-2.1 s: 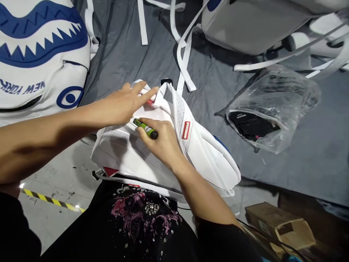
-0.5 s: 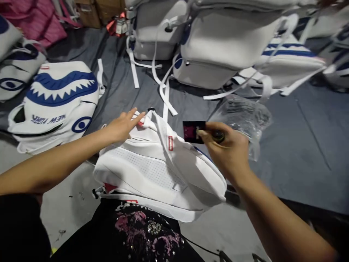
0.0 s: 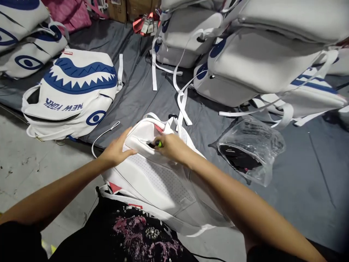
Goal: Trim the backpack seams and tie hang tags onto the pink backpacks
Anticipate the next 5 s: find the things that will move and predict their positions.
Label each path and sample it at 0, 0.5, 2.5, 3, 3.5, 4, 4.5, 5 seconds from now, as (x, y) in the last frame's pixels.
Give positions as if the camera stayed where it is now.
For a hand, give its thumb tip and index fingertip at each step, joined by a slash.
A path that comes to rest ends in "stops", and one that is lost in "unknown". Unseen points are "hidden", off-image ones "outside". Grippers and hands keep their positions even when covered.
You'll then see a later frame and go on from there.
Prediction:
white backpack with blue shark design: (161, 178) (153, 174) outside outside outside outside hidden hidden
white backpack with blue shark design: (74, 93) (74, 93) (74, 93) (76, 90) (115, 119) (153, 147) (151, 151) (155, 151)
green pen-shaped trimming tool: (157, 144) (143, 138) hidden (216, 199) (211, 193) (187, 161) (185, 168) (186, 172)
left hand: (136, 148)/(133, 127) (135, 151)/(133, 131) (144, 55)/(143, 32) (88, 97)/(81, 101) unknown
right hand: (159, 146)/(154, 145) (145, 142)/(140, 139) unknown

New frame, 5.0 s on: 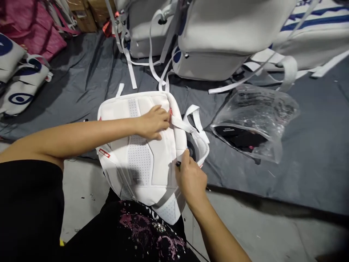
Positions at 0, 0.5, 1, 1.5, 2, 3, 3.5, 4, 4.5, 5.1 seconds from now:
white backpack with blue shark design: (142, 151) (139, 148) (143, 153) (133, 152) (126, 152) (120, 141) (121, 140) (121, 140) (124, 144) (120, 182)
green pen-shaped trimming tool: (178, 164) (198, 127) (190, 118) (172, 95) (174, 146) (174, 147) (174, 146) (173, 145) (174, 146) (186, 193)
left hand: (161, 135)/(163, 128) (157, 134)/(157, 121) (161, 133)/(162, 122) (135, 97)/(131, 103) (148, 134)/(151, 123) (147, 141)/(151, 148) (149, 142)/(151, 148) (151, 142)/(152, 147) (151, 143)/(149, 142) (141, 171)/(135, 162)
right hand: (180, 162)/(185, 151) (169, 125)/(166, 125) (163, 122)/(160, 122) (148, 100)/(147, 102) (170, 149)/(171, 137) (162, 143)/(163, 144) (161, 143)/(162, 145) (162, 140)/(163, 144) (160, 143)/(162, 144) (161, 182)/(154, 164)

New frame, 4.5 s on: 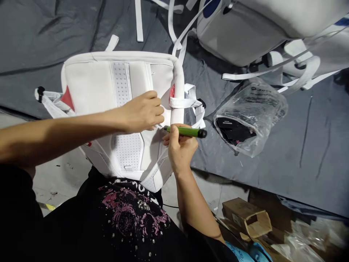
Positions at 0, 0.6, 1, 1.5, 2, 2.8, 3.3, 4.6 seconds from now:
white backpack with blue shark design: (124, 119) (133, 156) (134, 160) (139, 146) (140, 145) (138, 143) (140, 142) (138, 152)
green pen-shaped trimming tool: (185, 132) (232, 203) (158, 160) (167, 141) (167, 133) (161, 131) (164, 132) (148, 123)
left hand: (155, 123)/(152, 121) (152, 158)/(144, 146) (142, 113)/(165, 81) (147, 118)/(184, 88) (155, 111)/(181, 87) (158, 111)/(179, 89) (155, 108)/(179, 88) (127, 105)/(166, 71)
right hand: (170, 125)/(169, 126) (189, 180)/(197, 164) (151, 153)/(145, 146) (158, 138)/(161, 131) (161, 133)/(155, 127) (159, 133)/(151, 131) (162, 133)/(150, 130) (147, 125)/(137, 117)

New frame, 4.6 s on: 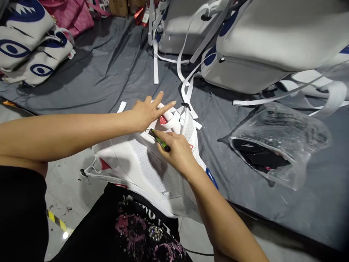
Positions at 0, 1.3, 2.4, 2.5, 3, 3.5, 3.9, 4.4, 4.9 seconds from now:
left hand: (143, 126)/(173, 103) (140, 124)/(172, 105) (139, 122)/(167, 100) stops
right hand: (159, 142)/(151, 135) (152, 138)/(145, 129) (156, 139)/(149, 131) (154, 137)/(148, 129) (151, 135)/(147, 130) (150, 134)/(147, 128) (151, 135)/(148, 129) (157, 139)/(155, 133) (158, 139)/(148, 132)

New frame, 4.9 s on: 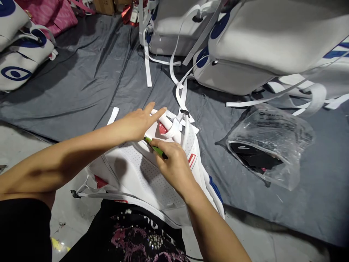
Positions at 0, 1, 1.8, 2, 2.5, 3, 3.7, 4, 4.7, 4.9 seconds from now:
white backpack with blue shark design: (153, 175) (134, 165) (141, 171) (142, 171) (139, 174) (150, 197) (154, 186) (150, 181) (142, 180) (144, 179)
green pen-shaped trimming tool: (156, 148) (242, 163) (270, 168) (289, 178) (291, 188) (234, 193) (218, 168) (172, 146) (135, 132) (185, 142)
black hang tag: hidden hidden hidden hidden hidden (205, 175) (186, 149) (155, 140) hidden hidden
left hand: (140, 132)/(164, 109) (137, 125)/(157, 106) (138, 127)/(158, 108) (138, 127)/(158, 107) (139, 126)/(157, 107) (203, 177)/(201, 176) (152, 157)/(151, 142) (129, 142)/(122, 120) (125, 140)/(116, 118) (125, 137)/(119, 121)
right hand: (158, 151)/(147, 144) (228, 157)/(223, 148) (241, 152)/(236, 152) (253, 151)/(249, 150) (254, 158)/(246, 158) (218, 179)/(206, 174) (200, 159)/(190, 157) (167, 142)/(161, 143) (136, 135)/(134, 135) (154, 142)/(151, 144)

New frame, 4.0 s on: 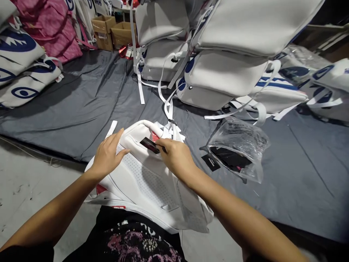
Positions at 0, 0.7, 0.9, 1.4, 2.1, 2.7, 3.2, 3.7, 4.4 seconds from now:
white backpack with blue shark design: (147, 182) (140, 182) (142, 183) (171, 187) (163, 179) (161, 177) (157, 172) (157, 169) (155, 172)
green pen-shaped trimming tool: (164, 149) (133, 139) (175, 146) (202, 209) (200, 178) (207, 182) (206, 180) (240, 182) (247, 182)
left hand: (128, 148)/(122, 129) (125, 146)/(117, 128) (124, 144)/(119, 131) (143, 160)/(145, 150) (141, 152)/(138, 140) (145, 152)/(143, 137) (184, 168)/(184, 172) (182, 167)/(182, 173) (173, 163)/(178, 162)
right hand: (160, 146)/(155, 147) (134, 142)/(133, 142) (149, 148)/(147, 150) (190, 209)/(188, 212) (194, 185)/(181, 165) (201, 182)/(188, 174) (201, 176)/(195, 170) (194, 174)/(190, 174) (202, 180)/(195, 179)

